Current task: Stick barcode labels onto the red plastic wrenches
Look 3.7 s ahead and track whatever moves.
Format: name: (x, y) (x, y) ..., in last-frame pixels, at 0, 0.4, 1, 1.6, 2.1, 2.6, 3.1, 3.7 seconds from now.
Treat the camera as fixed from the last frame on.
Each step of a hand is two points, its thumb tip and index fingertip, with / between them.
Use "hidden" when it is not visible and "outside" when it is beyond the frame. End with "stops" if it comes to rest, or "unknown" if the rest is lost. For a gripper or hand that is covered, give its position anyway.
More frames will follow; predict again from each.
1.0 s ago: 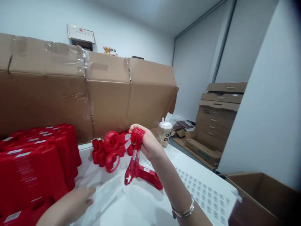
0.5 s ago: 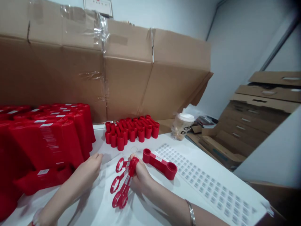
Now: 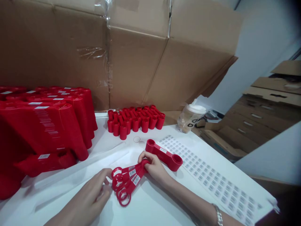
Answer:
bunch of red plastic wrenches: (130, 178) (128, 187) (129, 187) (131, 189) stops
left hand: (113, 181)/(116, 176) (118, 189)/(113, 180) (117, 181)/(109, 188) (116, 183)/(109, 194) (117, 184)/(114, 188) (116, 184)/(114, 188) (115, 183)/(113, 177) (112, 179)/(112, 181)
right hand: (147, 170)/(141, 164) (149, 189)/(142, 191) (152, 193)/(143, 191) (153, 193)/(146, 189) (155, 194)/(147, 189) (155, 193)/(147, 189) (155, 193)/(143, 186) (154, 194)/(143, 190)

